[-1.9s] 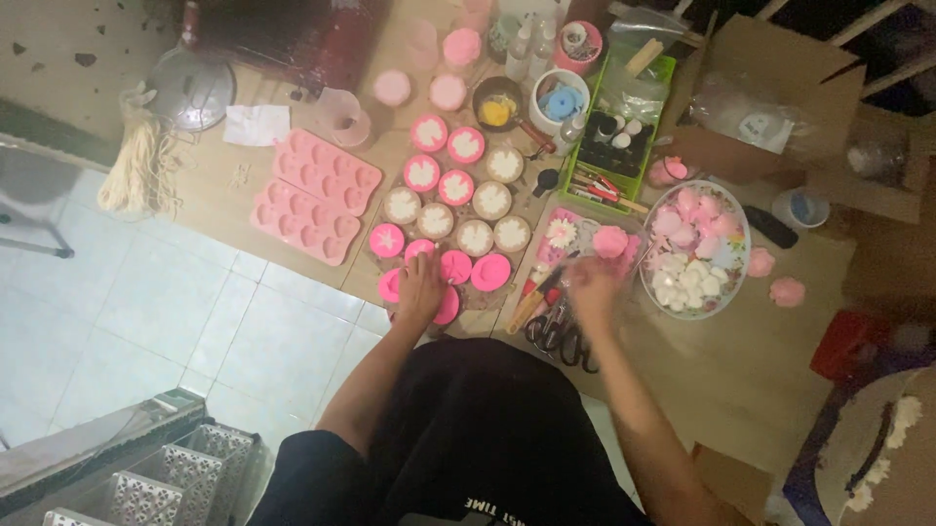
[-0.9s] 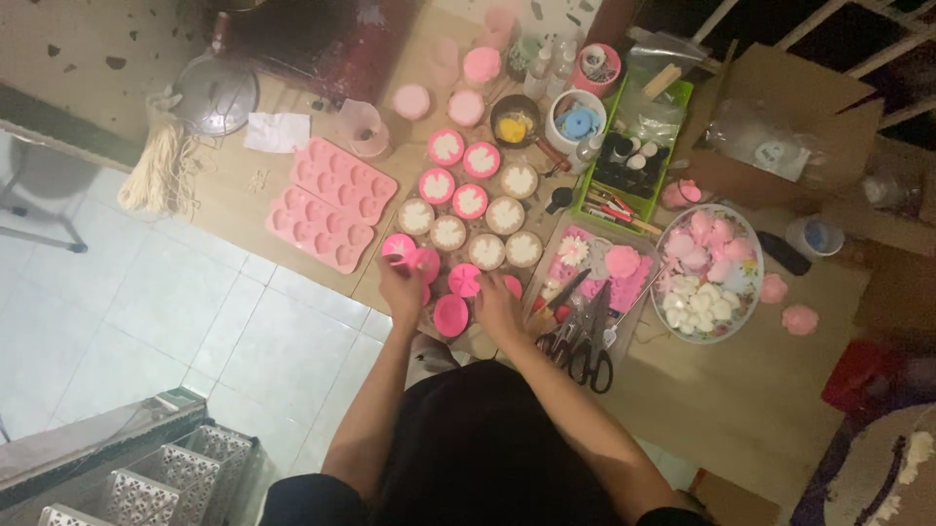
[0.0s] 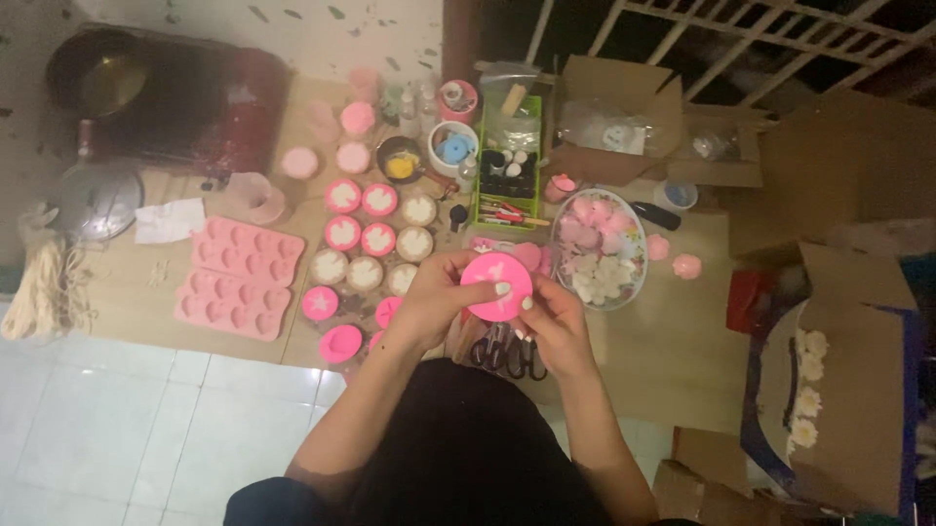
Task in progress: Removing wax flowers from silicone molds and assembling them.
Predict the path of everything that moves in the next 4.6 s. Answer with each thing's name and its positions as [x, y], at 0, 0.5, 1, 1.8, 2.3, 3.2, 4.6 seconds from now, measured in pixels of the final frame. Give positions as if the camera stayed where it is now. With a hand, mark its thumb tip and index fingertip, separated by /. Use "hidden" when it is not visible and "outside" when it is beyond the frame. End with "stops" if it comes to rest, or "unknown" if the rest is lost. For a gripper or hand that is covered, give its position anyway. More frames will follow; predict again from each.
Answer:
round pink silicone starfish mold: [496, 286] [534, 302] [549, 307] [557, 307] [554, 303] [559, 319] [584, 286]
pale pink wax starfish: [496, 275] [536, 298] [550, 300] [553, 301] [555, 301] [552, 316] [569, 288]
left hand: [501, 291]/[503, 274] [540, 303]/[542, 287] [554, 309]/[556, 298] [555, 317]/[561, 300] [557, 312]/[560, 295] [556, 327]/[557, 312] [548, 279]/[553, 286]
right hand: [524, 299]/[510, 290] [561, 308]/[563, 301] [571, 313]/[564, 308] [579, 305]/[570, 296] [567, 301]/[569, 298] [576, 307]/[571, 310] [566, 317]/[613, 286]

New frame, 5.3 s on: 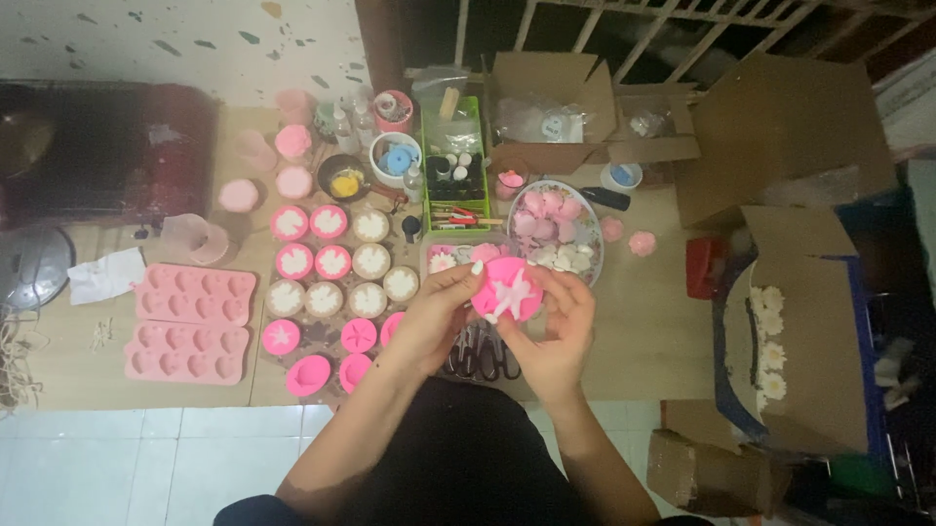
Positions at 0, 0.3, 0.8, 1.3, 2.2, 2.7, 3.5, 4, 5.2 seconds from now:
round pink silicone starfish mold: [507, 291] [497, 297] [473, 332] [352, 328] [318, 333] stops
pale pink wax starfish: [509, 295] [504, 298] [490, 313] [480, 308] [468, 291] [480, 297] [479, 298] [451, 268] [457, 261]
left hand: [476, 273]/[495, 275] [475, 280]/[492, 282] [461, 315]/[471, 315] [339, 326]/[342, 334] [468, 298]/[468, 290] [471, 301]/[477, 304] [468, 298]/[476, 297] [444, 276]/[444, 276] [448, 270]/[446, 261]
right hand: [498, 317]/[556, 272] [495, 315]/[541, 274] [491, 325]/[501, 304] [488, 317]/[489, 304] [479, 306]/[481, 292] [497, 295]/[489, 288] [491, 289]/[487, 283] [486, 277]/[482, 273] [489, 274]/[486, 263]

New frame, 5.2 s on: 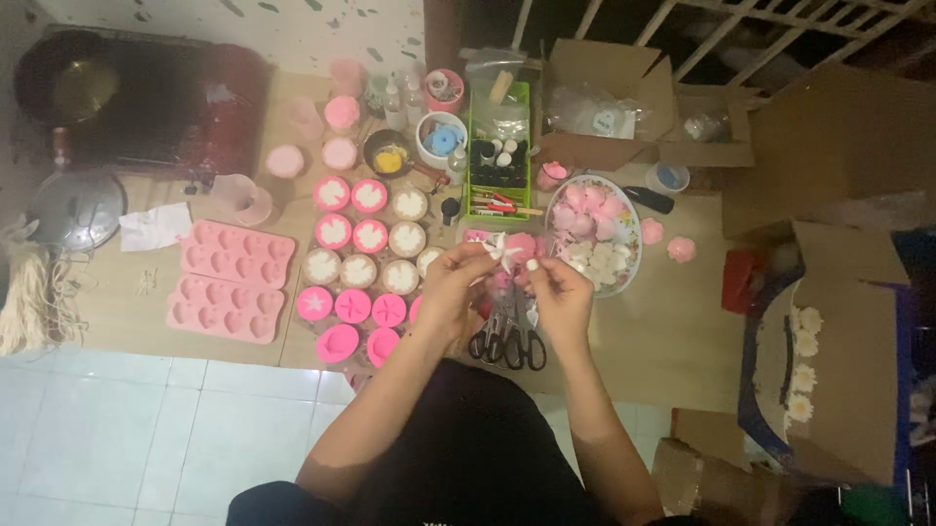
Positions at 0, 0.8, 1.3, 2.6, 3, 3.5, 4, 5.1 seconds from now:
pale pink wax starfish: [502, 253] [572, 270] hidden hidden hidden hidden hidden hidden
round pink silicone starfish mold: [313, 304] [313, 304] [313, 304] [427, 268] [496, 278] [525, 288] [523, 273] [531, 315]
pale pink wax starfish: [313, 304] [313, 304] [313, 304] [433, 263] [499, 266] [526, 276] [526, 260] [531, 306]
left hand: [492, 261]/[490, 252] [340, 354]/[339, 351] [320, 343]/[291, 334] [424, 269]/[423, 243] [504, 280]/[513, 260] [532, 290]/[540, 269] [526, 275]/[531, 252] [533, 313]/[537, 303]
right hand: [532, 269]/[529, 258] [579, 274]/[581, 265] [582, 253]/[584, 258] [459, 272]/[459, 271] [527, 283]/[517, 285] [542, 281]/[546, 274] [550, 273]/[541, 266] [547, 292]/[539, 289]

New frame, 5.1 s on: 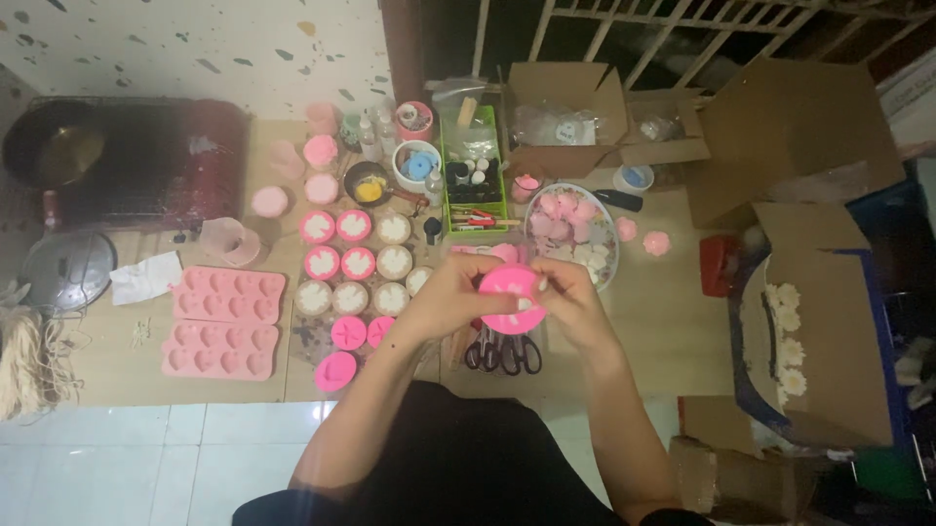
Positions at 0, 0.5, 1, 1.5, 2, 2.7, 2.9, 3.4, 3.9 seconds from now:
round pink silicone starfish mold: [512, 300] [516, 286] [523, 294] [518, 281] [518, 281] [474, 327] [364, 335] [343, 335] [314, 335]
pale pink wax starfish: [515, 298] [519, 281] [524, 292] [516, 280] [515, 286] [519, 295] [501, 300] [497, 294] [497, 279]
left hand: [516, 304]/[520, 295] [517, 289]/[518, 271] [521, 300]/[522, 286] [491, 259]/[501, 269] [493, 258]/[501, 248] [456, 322]/[460, 321] [347, 347]/[355, 347] [328, 319]/[314, 309] [492, 291]/[492, 285]
right hand: [530, 287]/[523, 286] [537, 278]/[533, 272] [553, 271]/[536, 265] [506, 302]/[564, 253] [501, 304]/[546, 262] [512, 302]/[513, 285] [511, 294]/[493, 291] [506, 287]/[486, 281] [518, 295]/[514, 285]

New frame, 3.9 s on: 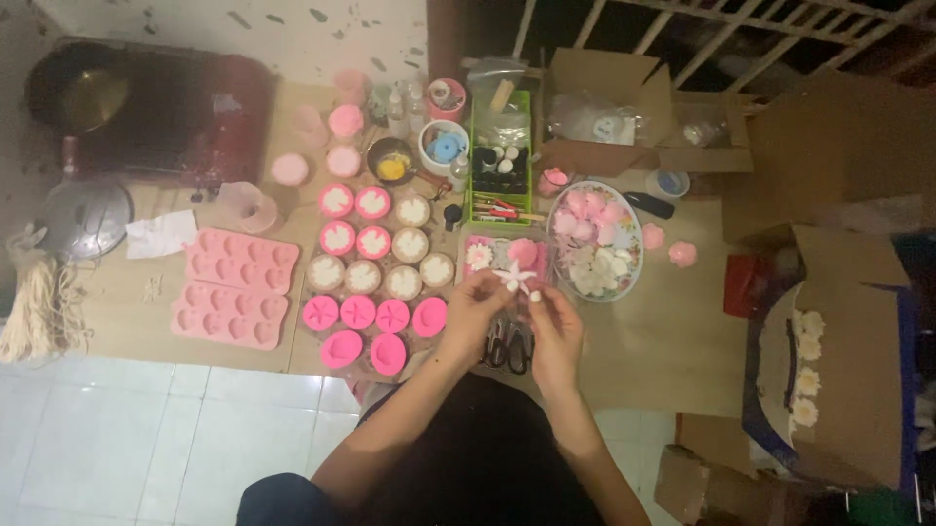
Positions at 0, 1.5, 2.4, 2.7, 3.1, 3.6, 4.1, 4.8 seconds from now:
pale pink wax starfish: [515, 276] [548, 291] [541, 293] [553, 304] [552, 309] [527, 287] [579, 295] hidden
left hand: [510, 290]/[510, 284] [533, 287]/[545, 286] [538, 304]/[538, 290] [542, 314]/[543, 304] [541, 308]/[548, 300] [514, 274]/[523, 275] [425, 323]/[427, 320] [334, 495]/[330, 495]
right hand: [537, 297]/[533, 286] [593, 298]/[585, 287] [587, 291]/[585, 283] [567, 307]/[565, 301] [563, 308]/[554, 312] [547, 293]/[541, 290] [571, 301]/[566, 304] [609, 329]/[610, 323]

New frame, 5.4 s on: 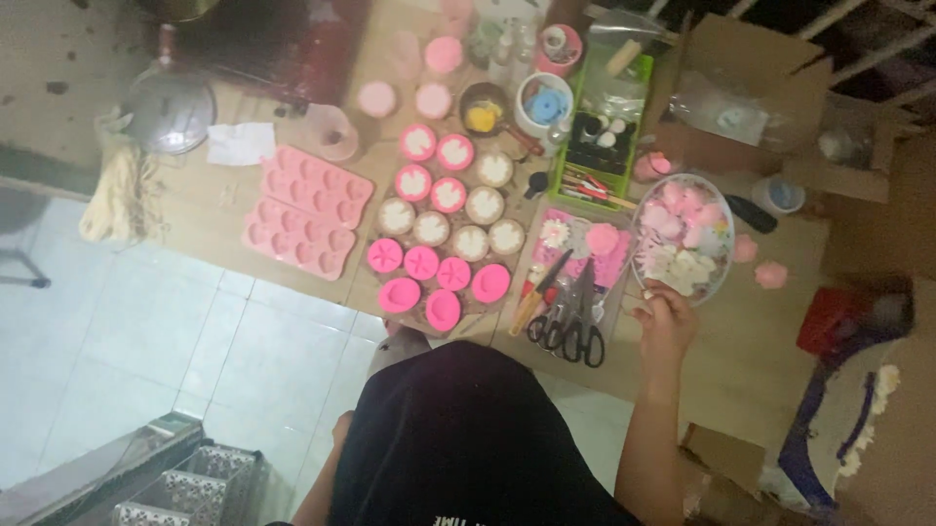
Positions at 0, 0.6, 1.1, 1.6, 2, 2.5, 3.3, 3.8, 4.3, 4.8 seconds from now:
translucent white mold with wax flower: [494, 169] [494, 169] [494, 169] [494, 169] [494, 169] [424, 177] [392, 226] [387, 254] [388, 267] [363, 277]
left hand: [367, 412]/[363, 414] [327, 346]/[324, 342] [285, 316]/[284, 313] [279, 316]/[279, 313] [263, 330]/[264, 345] [346, 251]/[359, 246] [387, 222]/[410, 223] [385, 258]/[410, 252] [385, 276]/[399, 260] [353, 292]/[382, 270]
right hand: [653, 296]/[652, 292] [440, 282]/[453, 269] [441, 274]/[457, 264] [504, 294]/[525, 275] [499, 195]/[531, 173] [408, 213]/[430, 160] [405, 270]/[422, 245] [410, 286]/[424, 278] [406, 292]/[420, 278] [390, 276]/[410, 289]

